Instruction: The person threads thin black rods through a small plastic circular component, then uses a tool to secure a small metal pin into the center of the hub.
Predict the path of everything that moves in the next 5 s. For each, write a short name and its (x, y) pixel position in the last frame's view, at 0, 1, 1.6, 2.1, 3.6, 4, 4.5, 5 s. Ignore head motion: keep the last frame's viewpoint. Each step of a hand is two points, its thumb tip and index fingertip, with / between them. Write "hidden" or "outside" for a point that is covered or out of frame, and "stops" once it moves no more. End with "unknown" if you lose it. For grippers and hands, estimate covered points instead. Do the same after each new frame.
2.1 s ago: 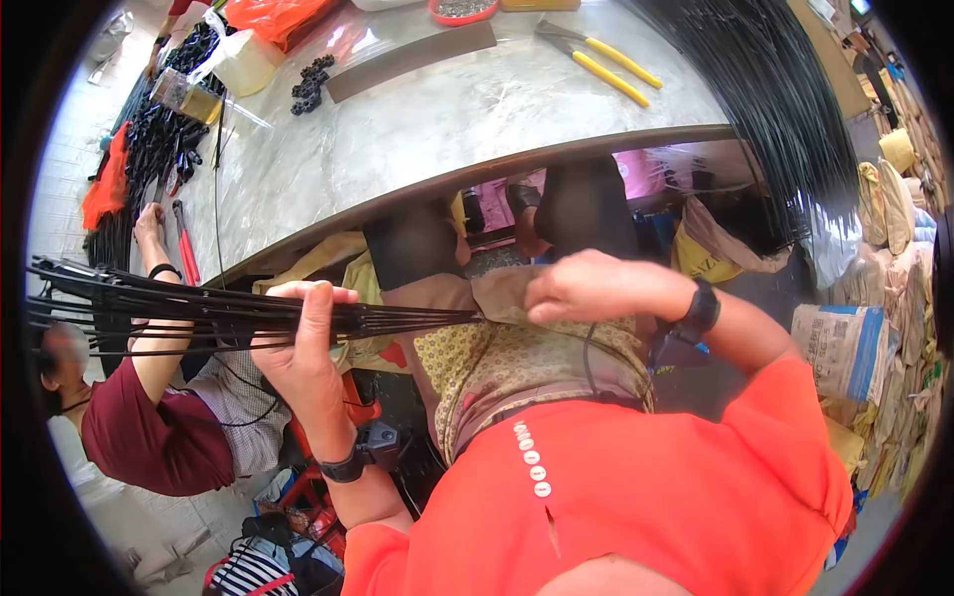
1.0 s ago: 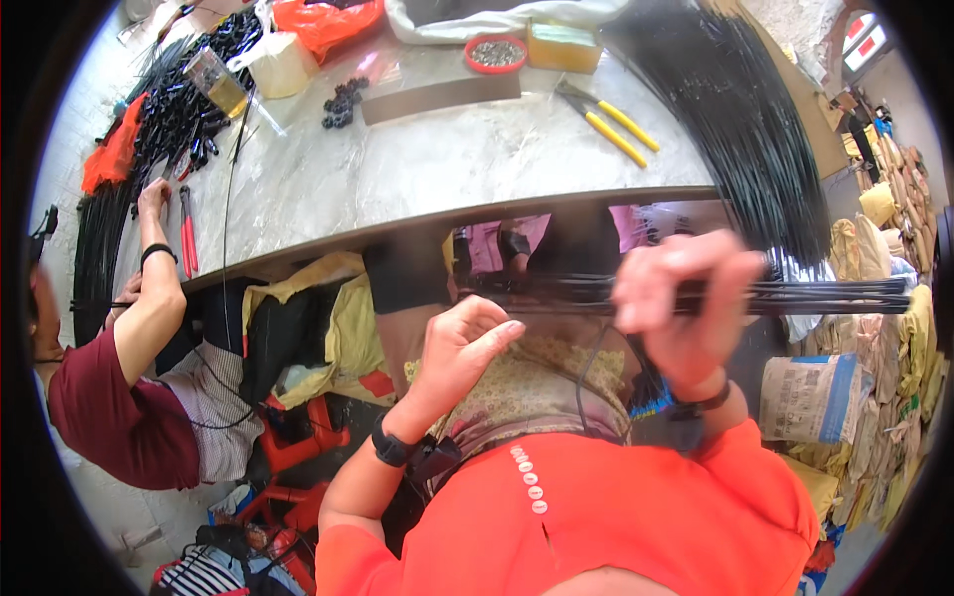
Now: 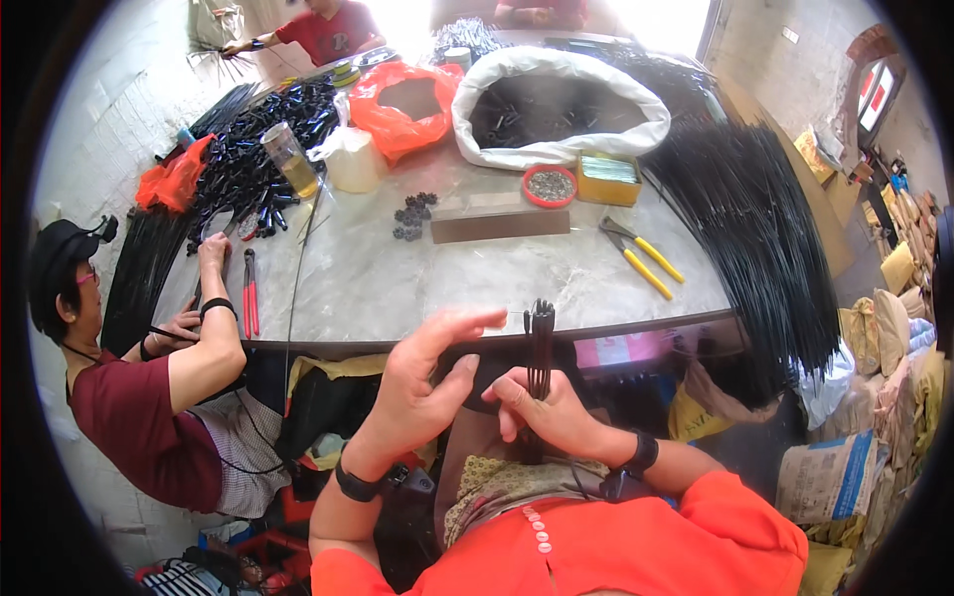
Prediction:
bundle of thin black rods: (538, 372) (529, 383) (523, 390) (517, 400) (503, 407) (506, 408) stops
thin silver wire: hidden hidden (492, 310) (493, 331) (477, 355) (483, 362) (492, 366) (497, 365)
left hand: (481, 363)/(494, 315) (487, 314)/(517, 294) (475, 316)/(487, 310) (469, 323)/(481, 325) (443, 358)/(448, 360) (448, 364)/(452, 367) stops
right hand: (499, 383)/(492, 407) (528, 323)/(508, 314) (524, 303)/(508, 315) (515, 333)/(495, 331) (502, 347)/(493, 358) (503, 362)/(489, 360) (503, 372)/(505, 357) (503, 387)/(497, 332)

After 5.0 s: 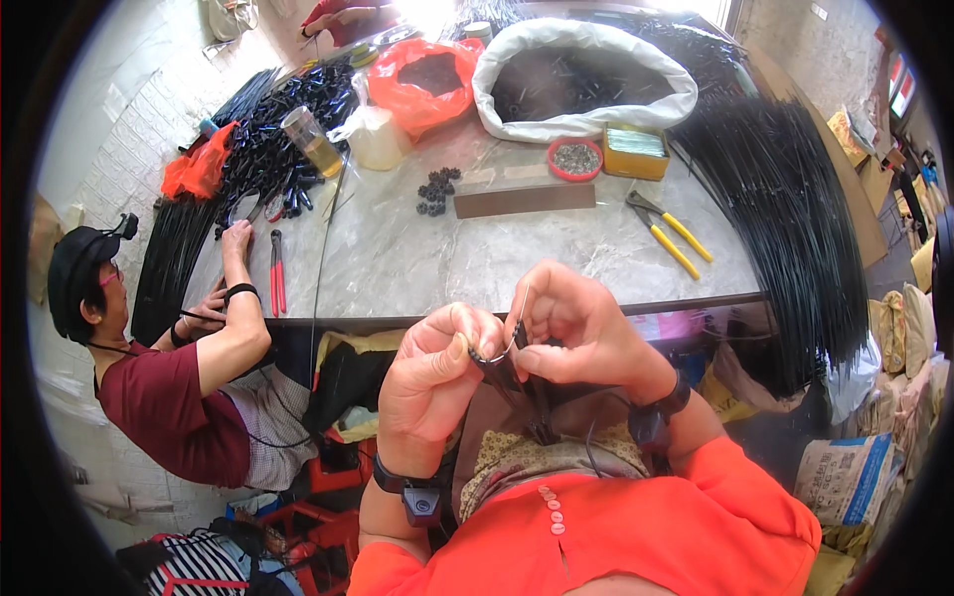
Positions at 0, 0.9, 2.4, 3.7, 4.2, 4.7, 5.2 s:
thin silver wire: (510, 344) (516, 348) (515, 356) (526, 355) (535, 361) (516, 339) (519, 336)
left hand: (462, 342)/(467, 344) (474, 335)/(486, 331) (523, 376)/(489, 306) (504, 385)/(486, 303) (516, 391)/(522, 346) (508, 362)/(509, 339) (508, 351)/(502, 332)
right hand: (516, 366)/(513, 309) (529, 352)/(527, 325) (538, 355)/(525, 336) (511, 355)/(494, 335) (499, 351)/(495, 344) (537, 330)/(528, 315) (530, 343)/(529, 326)

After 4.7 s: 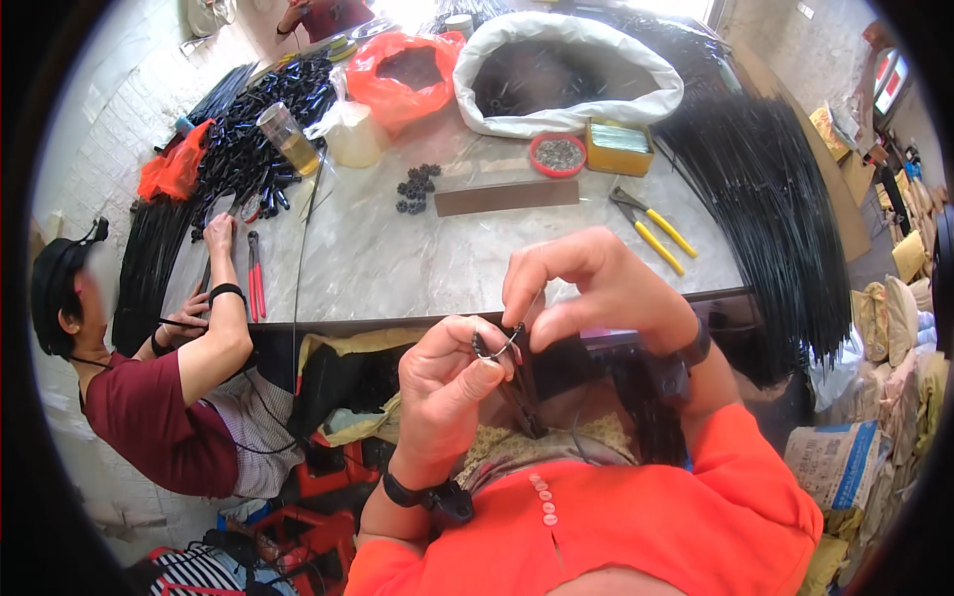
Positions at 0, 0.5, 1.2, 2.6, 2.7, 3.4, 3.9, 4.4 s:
bundle of thin black rods: (519, 390) (515, 380) (506, 348) (474, 337) (472, 338) (490, 349) (523, 366) (519, 368)
round black plastic hub: hidden hidden hidden (438, 170) (436, 171) (489, 214) (512, 278) (518, 285)
thin silver wire: (508, 343) (511, 340) (478, 317) (487, 308) (485, 309) (490, 306) (518, 316) (515, 319)
left hand: (500, 367)/(500, 342) (500, 355)/(493, 336) (479, 322)/(479, 318) (466, 322)/(468, 321) (465, 323)/(467, 321) (475, 312)/(481, 317) (507, 325)/(513, 308) (510, 322)/(492, 285)
right hand: (530, 333)/(520, 318) (524, 347)/(521, 330) (501, 303)/(491, 296) (449, 175)/(448, 168) (447, 174)/(446, 166) (500, 204)/(480, 206) (526, 270)/(498, 269) (526, 266)/(502, 274)

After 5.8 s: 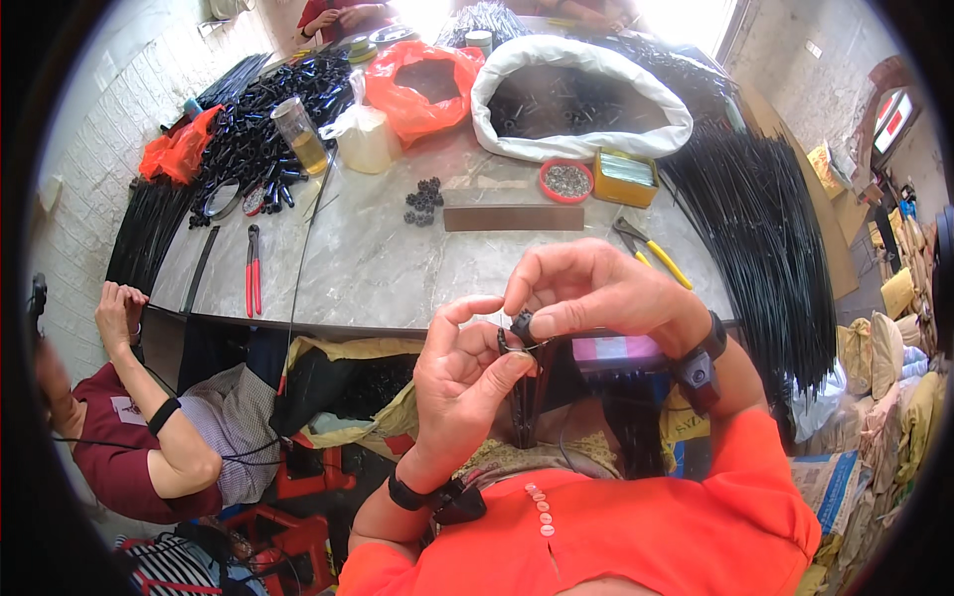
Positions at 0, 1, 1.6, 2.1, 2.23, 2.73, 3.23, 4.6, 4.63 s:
bundle of thin black rods: (522, 392) (519, 393) (516, 390) (515, 392) (513, 394) (502, 394) (501, 397) (520, 397) (520, 397)
round black plastic hub: (525, 325) (513, 322) (508, 322) (506, 331) (504, 334) (467, 345) (454, 341) (466, 364) (467, 363)
thin silver wire: (525, 349) (520, 342) (512, 340) (506, 340) (505, 340) (499, 339) (483, 339) hidden hidden
left hand: (525, 355)/(495, 301) (519, 351)/(491, 297) (515, 344)/(495, 296) (512, 347)/(490, 301) (512, 352)/(490, 306) (479, 362)/(467, 329) (462, 357)/(451, 329) (465, 383)/(463, 349) (467, 382)/(465, 349)
right hand: (539, 330)/(515, 316) (518, 311)/(510, 313) (519, 302)/(517, 311) (518, 311)/(521, 316) (515, 316)/(518, 319) (504, 350)/(489, 326) (483, 368)/(490, 358) stops

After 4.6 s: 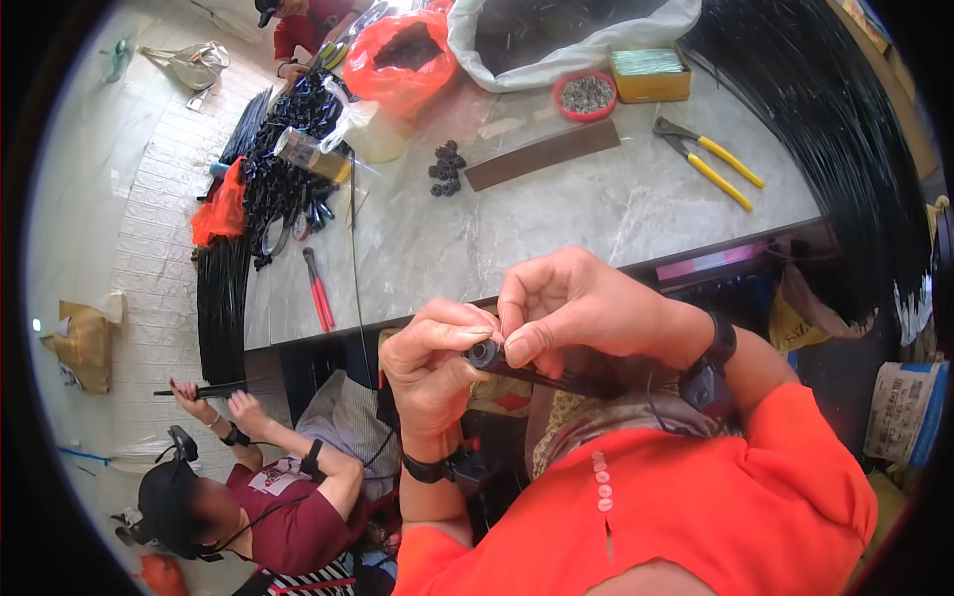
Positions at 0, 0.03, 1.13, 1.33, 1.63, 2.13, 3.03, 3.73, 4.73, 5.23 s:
bundle of thin black rods: (552, 378) (552, 378) (584, 362) (580, 366) (585, 368) (616, 360) (628, 353) (628, 356) (631, 341) (628, 350)
round black plastic hub: (484, 353) (485, 352) (590, 284) (592, 288) (604, 292) (638, 285) (650, 286) (649, 278) (652, 270) (647, 279)
thin silver wire: hidden hidden (571, 287) (573, 284) (582, 285) (609, 276) (619, 276) (623, 273) stops
left hand: (488, 373)/(476, 339) (489, 372)/(477, 339) (574, 313)/(542, 233) (583, 314)/(540, 248) (591, 311)/(559, 251) (626, 311)/(611, 262) (620, 291)/(609, 273) (630, 305)/(617, 282) (627, 290)/(616, 265) (619, 291)/(645, 265)
right hand: (510, 350)/(512, 332) (510, 350)/(513, 333) (601, 310)/(581, 273) (609, 310)/(587, 274) (614, 313)/(597, 277) (641, 310)/(623, 267) (652, 310)/(640, 271) (652, 299)/(642, 258) (652, 300)/(646, 251) (643, 300)/(635, 256)

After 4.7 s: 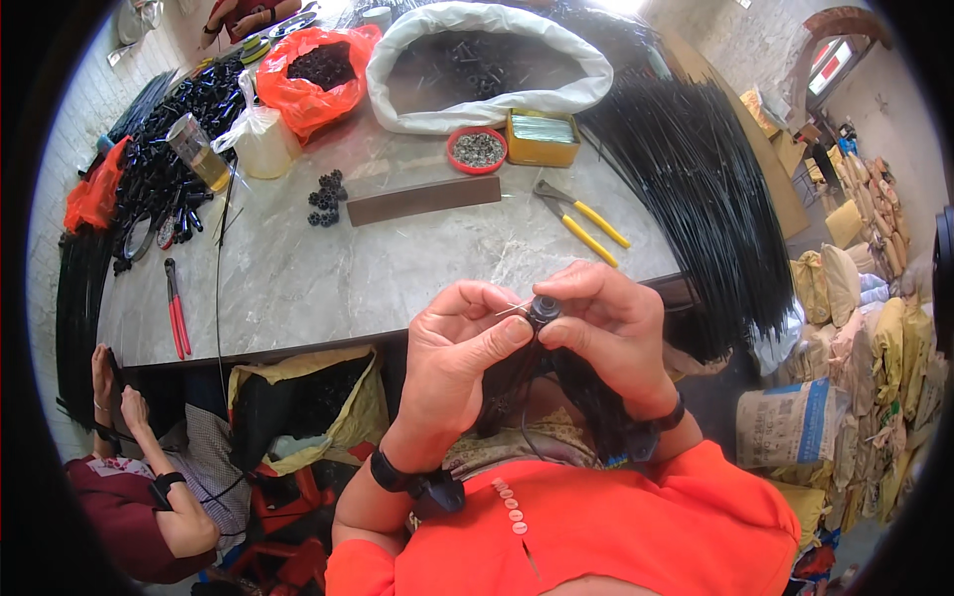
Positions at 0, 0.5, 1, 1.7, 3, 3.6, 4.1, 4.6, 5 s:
bundle of thin black rods: (525, 372) (522, 381) (483, 378) (427, 406) (437, 396) (470, 404) (451, 420) (445, 423) (454, 427)
round black plastic hub: (544, 308) (539, 317) (479, 303) (382, 350) (366, 360) (383, 357) (399, 373) (402, 376) (413, 378)
yellow-handled pliers: (580, 218) (580, 218) (580, 218) (580, 218) (580, 218) (577, 215) (578, 308) (523, 374) (517, 376)
thin silver wire: (511, 308) (516, 308) (459, 290) (412, 350) (393, 361) (409, 366) (437, 370) stops
left hand: (520, 327)/(509, 304) (516, 326)/(531, 307) (459, 319)/(428, 295) (384, 379)/(374, 332) (388, 367)/(362, 346) (401, 381)/(364, 347) (414, 391)/(395, 348) (425, 396)/(391, 365) (437, 401)/(398, 368)
right hand: (543, 335)/(540, 292) (535, 335)/(530, 296) (475, 344)/(487, 319) (410, 434)/(419, 445) (413, 374)/(412, 343) (559, 223)/(587, 213) (576, 329)/(572, 337) (543, 404)/(523, 369) (541, 405)/(521, 370)

